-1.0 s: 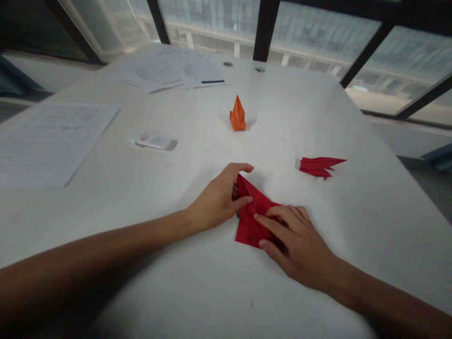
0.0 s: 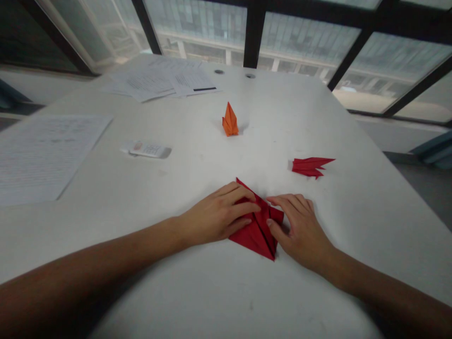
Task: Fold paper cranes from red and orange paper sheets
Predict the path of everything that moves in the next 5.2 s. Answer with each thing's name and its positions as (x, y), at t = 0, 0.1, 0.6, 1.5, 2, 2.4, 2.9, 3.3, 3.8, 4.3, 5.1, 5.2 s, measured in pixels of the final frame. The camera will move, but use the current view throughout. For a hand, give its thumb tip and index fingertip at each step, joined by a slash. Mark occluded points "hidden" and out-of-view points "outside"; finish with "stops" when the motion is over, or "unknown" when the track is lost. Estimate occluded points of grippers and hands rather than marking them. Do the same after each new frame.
partly folded red origami paper: (256, 224) (256, 220) (256, 219) (255, 196) (250, 199) (253, 197) (263, 196) (266, 190) (261, 199) (257, 201) (257, 207) (254, 211)
left hand: (251, 220)/(259, 213) (250, 215)/(256, 204) (258, 244)/(250, 218) (247, 210)/(252, 208) (258, 232)/(245, 215) (242, 210)/(238, 213) (258, 228)/(255, 219) (259, 246)/(273, 220) (242, 217)/(244, 204) (242, 215)/(247, 216) (243, 206)/(239, 201) (249, 212)/(249, 191)
right hand: (273, 219)/(268, 203) (272, 218)/(267, 206) (273, 218)/(270, 204) (273, 216)/(263, 204) (266, 228)/(253, 213) (274, 208)/(271, 202) (268, 216)/(266, 220) (271, 222)/(272, 199) (274, 218)/(267, 211) (291, 202)/(287, 190) (276, 206)/(275, 201) (274, 210)/(269, 206)

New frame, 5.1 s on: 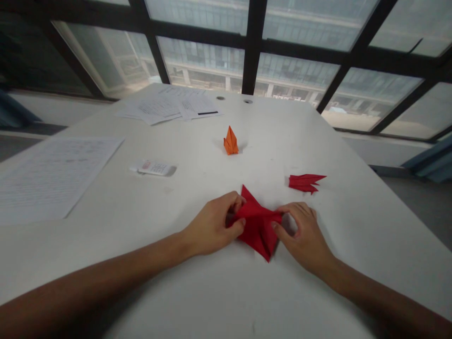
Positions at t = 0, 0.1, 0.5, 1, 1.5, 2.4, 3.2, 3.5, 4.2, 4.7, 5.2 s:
partly folded red origami paper: (257, 223) (254, 226) (254, 222) (254, 226) (265, 228) (259, 236) (258, 234) (257, 233) stops
left hand: (243, 221)/(239, 217) (249, 228)/(249, 206) (247, 208)/(241, 214) (241, 210)/(247, 192) (259, 272)/(261, 246) (251, 250)/(260, 234) (246, 240)/(262, 223) (248, 240)/(263, 223) (251, 239)/(263, 232) (250, 239)/(262, 233) (239, 248)/(258, 223)
right hand: (275, 222)/(274, 217) (273, 226)/(268, 222) (273, 221)/(272, 206) (271, 226)/(262, 216) (294, 220)/(281, 207) (275, 232)/(274, 222) (282, 240)/(266, 239) (271, 237)/(266, 232) (266, 244)/(264, 230) (262, 257)/(265, 230) (260, 277)/(259, 259)

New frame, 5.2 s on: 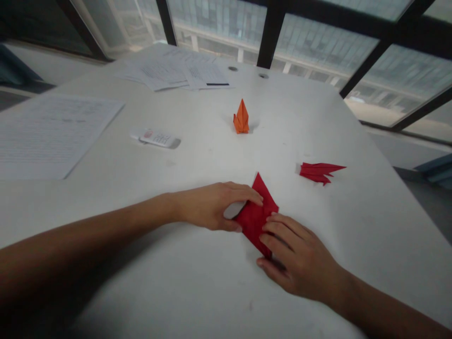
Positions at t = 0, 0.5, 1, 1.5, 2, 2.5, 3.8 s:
left hand: (241, 230)/(264, 208) (235, 229)/(255, 221) (256, 215)/(261, 209) (255, 211)/(263, 189) (252, 216)/(267, 202) (252, 218)/(259, 218) (245, 206)/(261, 204)
right hand: (260, 259)/(260, 242) (267, 247)/(263, 247) (270, 244)/(258, 230) (255, 273)/(251, 235) (254, 268)/(249, 234) (264, 248)/(260, 222) (261, 252)/(254, 230)

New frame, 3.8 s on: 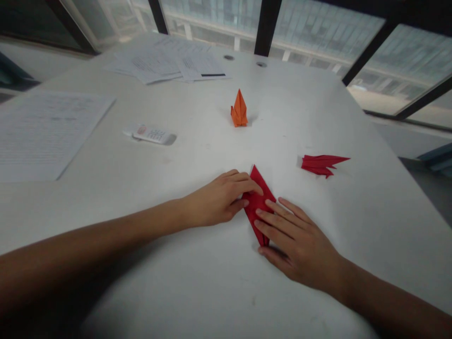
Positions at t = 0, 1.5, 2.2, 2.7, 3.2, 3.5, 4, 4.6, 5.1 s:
left hand: (245, 202)/(261, 199) (246, 197)/(264, 195) (247, 212)/(262, 201) (246, 223)/(245, 212) (250, 222)/(247, 213) (243, 226)/(247, 213) (240, 215)/(246, 211) (244, 206)/(243, 206) (252, 208)/(244, 209)
right hand: (262, 247)/(255, 225) (272, 235)/(266, 226) (281, 221)/(273, 219) (281, 220)/(275, 216) (284, 221)/(275, 216) (284, 221)/(275, 215) (286, 221)/(276, 206) (281, 221)/(288, 194) (282, 219)/(285, 196)

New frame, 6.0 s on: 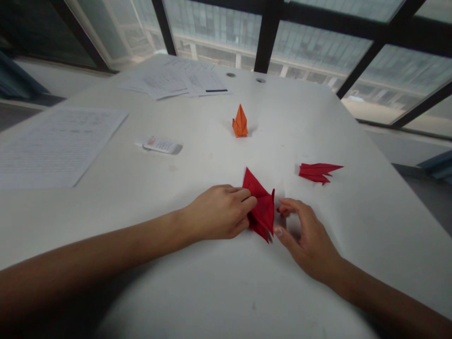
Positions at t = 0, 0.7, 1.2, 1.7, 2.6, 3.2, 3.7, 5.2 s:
partly folded red origami paper: (259, 205) (260, 206) (257, 202) (261, 207) (266, 222) (265, 221) (264, 217) (260, 219)
left hand: (246, 214)/(244, 214) (247, 210)/(244, 211) (242, 204)/(241, 207) (242, 205)/(243, 206) (264, 205)/(261, 189) (257, 196)/(261, 195) (257, 199)/(252, 202) (258, 197)/(254, 189)
right hand: (276, 227)/(279, 204) (278, 230)/(277, 206) (282, 234)/(277, 212) (282, 232)/(274, 223) (279, 226)/(278, 201) (282, 222)/(278, 198) (286, 218)/(284, 200) (289, 231)/(273, 230)

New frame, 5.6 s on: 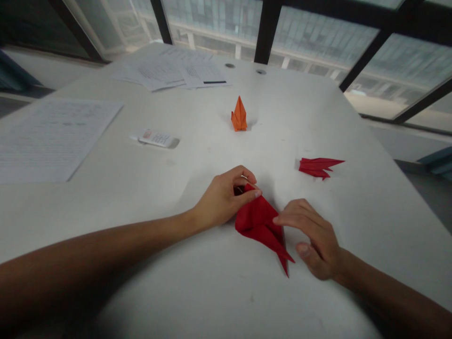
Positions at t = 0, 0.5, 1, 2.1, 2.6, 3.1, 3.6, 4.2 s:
left hand: (262, 193)/(254, 187) (257, 194)/(260, 195) (237, 222)/(275, 198) (263, 216)/(255, 215) (267, 214)/(276, 204) (252, 222)/(258, 228) (263, 217)/(252, 216) (247, 229)/(252, 232)
right hand: (293, 245)/(274, 225) (273, 286)/(271, 260) (268, 259)/(271, 255) (264, 243)/(264, 238) (255, 236)/(255, 233) (258, 234)/(261, 236) (263, 238)/(267, 247) (258, 235)/(254, 243)

